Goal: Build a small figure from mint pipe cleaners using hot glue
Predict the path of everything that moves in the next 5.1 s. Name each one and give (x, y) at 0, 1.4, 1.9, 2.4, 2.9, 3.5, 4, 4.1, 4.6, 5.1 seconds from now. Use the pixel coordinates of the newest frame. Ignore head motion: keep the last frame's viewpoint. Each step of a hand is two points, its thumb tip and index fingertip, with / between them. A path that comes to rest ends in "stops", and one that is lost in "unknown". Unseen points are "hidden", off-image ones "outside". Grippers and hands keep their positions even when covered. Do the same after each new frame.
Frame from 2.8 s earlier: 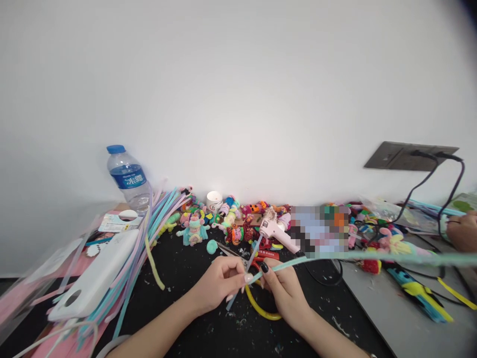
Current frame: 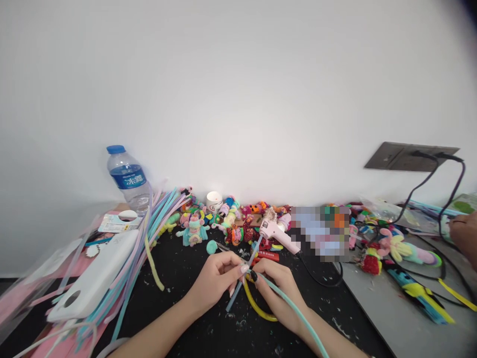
long mint pipe cleaner: (292, 305) (297, 309) (297, 303) (313, 262) (313, 258) (307, 281) (274, 244) (269, 260) (310, 269) (290, 240)
left hand: (248, 265)/(245, 275) (245, 263)/(241, 276) (246, 264)/(248, 273) (254, 287)/(242, 300) (255, 287)/(248, 294) (252, 276)/(242, 287) (260, 325)/(245, 329) (260, 316)/(246, 320) (247, 263)/(247, 274) (256, 291)/(250, 301)
right hand: (255, 276)/(252, 285) (252, 278)/(252, 291) (254, 273)/(253, 286) (259, 269)/(266, 293) (259, 266)/(260, 286) (259, 270)/(263, 291) (251, 286)/(262, 311) (254, 279)/(265, 303) (259, 261)/(259, 279) (256, 269)/(261, 285)

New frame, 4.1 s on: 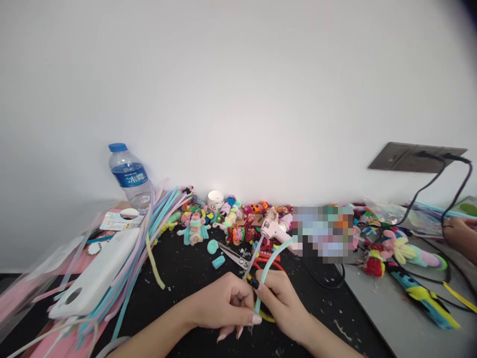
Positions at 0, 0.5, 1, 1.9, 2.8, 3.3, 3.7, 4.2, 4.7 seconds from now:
long mint pipe cleaner: (271, 260) (313, 270) (293, 241) (278, 252) (255, 212) (253, 214) (258, 222) stops
pink hot glue gun: (276, 231) (276, 231) (276, 231) (276, 231) (277, 230) (292, 234) (281, 248) stops
left hand: (261, 316)/(247, 320) (249, 263)/(248, 274) (258, 291)/(251, 301) (250, 270)/(246, 262) (228, 242)/(223, 237) (226, 240)/(221, 237) (231, 245)/(225, 243) stops
right hand: (256, 279)/(266, 303) (260, 261)/(260, 279) (258, 269)/(262, 285) (267, 253)/(266, 264) (285, 245)/(284, 227) (282, 242)/(281, 233) (268, 257)/(267, 252) (266, 257)/(265, 251) (268, 256)/(267, 248)

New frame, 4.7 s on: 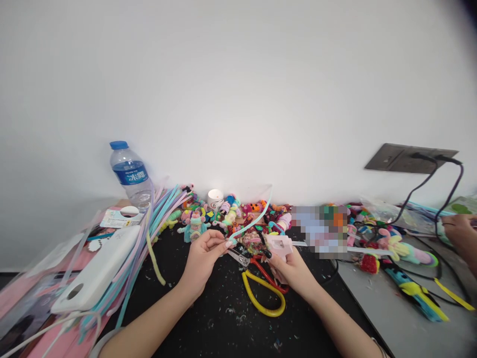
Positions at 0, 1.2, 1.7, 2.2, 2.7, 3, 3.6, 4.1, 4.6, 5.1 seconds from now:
long mint pipe cleaner: (258, 219) (263, 228) (282, 257) (279, 265) (279, 269) (279, 270) (291, 250) (290, 250) (285, 260) (292, 266)
pink hot glue gun: (279, 246) (273, 236) stops
left hand: (231, 241)/(225, 239) (237, 250)/(230, 245) (244, 259)/(239, 250) (239, 251)/(235, 244) (241, 252)/(236, 247) (242, 252)/(238, 248) (244, 259)/(250, 261) (245, 258)/(246, 266) (243, 253)/(243, 262) (244, 253)/(243, 265)
right hand: (267, 254)/(266, 246) (273, 249)/(272, 229) (268, 254)/(270, 263) (260, 263)/(260, 271) (256, 267)/(252, 273) (255, 268)/(253, 275) (266, 255)/(269, 267) (263, 256)/(266, 267) (260, 260)/(258, 269) (256, 265)/(251, 272)

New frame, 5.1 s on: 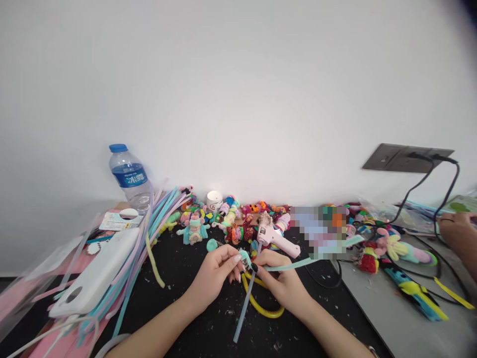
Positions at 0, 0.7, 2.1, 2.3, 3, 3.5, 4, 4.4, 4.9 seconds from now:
long mint pipe cleaner: (291, 266) (298, 279) (305, 293) stops
left hand: (243, 254)/(242, 266) (245, 258)/(243, 272) (247, 263)/(244, 276) stops

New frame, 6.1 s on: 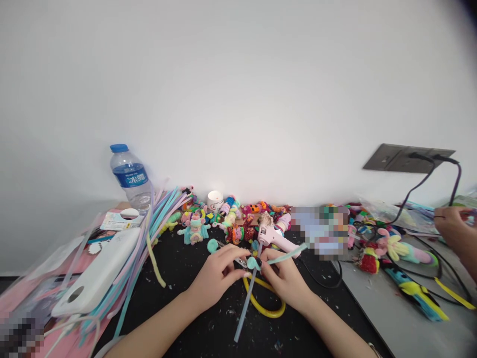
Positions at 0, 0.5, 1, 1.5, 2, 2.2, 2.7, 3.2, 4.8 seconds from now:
long mint pipe cleaner: (282, 259) (284, 250) (277, 242) (279, 241) (279, 237) (268, 233) (254, 230) (217, 209) (204, 206)
left hand: (246, 270)/(251, 257) (249, 279)/(253, 273) (248, 282)/(250, 277) (246, 273)/(250, 269) (244, 265)/(250, 263) (247, 268)/(248, 267) (252, 277)/(252, 278) (235, 246)/(236, 247) (231, 243)/(231, 241)
right hand: (261, 259)/(263, 272) (259, 268)/(264, 282) (257, 268)/(260, 279) (257, 266)/(257, 273) (258, 262)/(257, 269) (258, 261)/(260, 272) (260, 261)/(264, 276) (282, 249)/(279, 229) (265, 256)/(265, 254)

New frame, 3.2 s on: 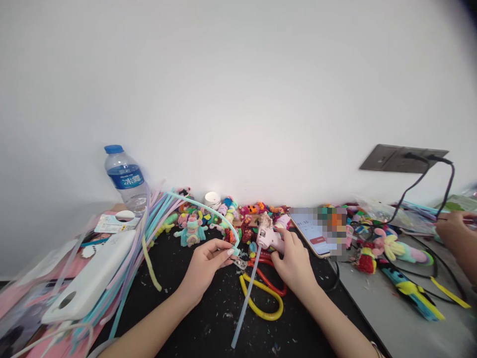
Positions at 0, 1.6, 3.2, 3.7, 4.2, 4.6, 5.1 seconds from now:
long mint pipe cleaner: (214, 211) (201, 207) (193, 209) (191, 207) (205, 209) (256, 235) (296, 265)
pink hot glue gun: (271, 238) (273, 247) (273, 247) (269, 251) (268, 237) stops
left hand: (232, 248)/(233, 249) (228, 245)/(227, 243) (224, 242)/(224, 239) (222, 240)/(222, 238) (229, 246)/(230, 245) (244, 271)/(250, 275) (236, 255)/(237, 253)
right hand: (279, 250)/(277, 230) (263, 257)/(262, 256) (262, 258)/(261, 256) (262, 260)/(258, 260) (273, 247)/(272, 227) (259, 265)/(255, 261) (261, 263)/(259, 268)

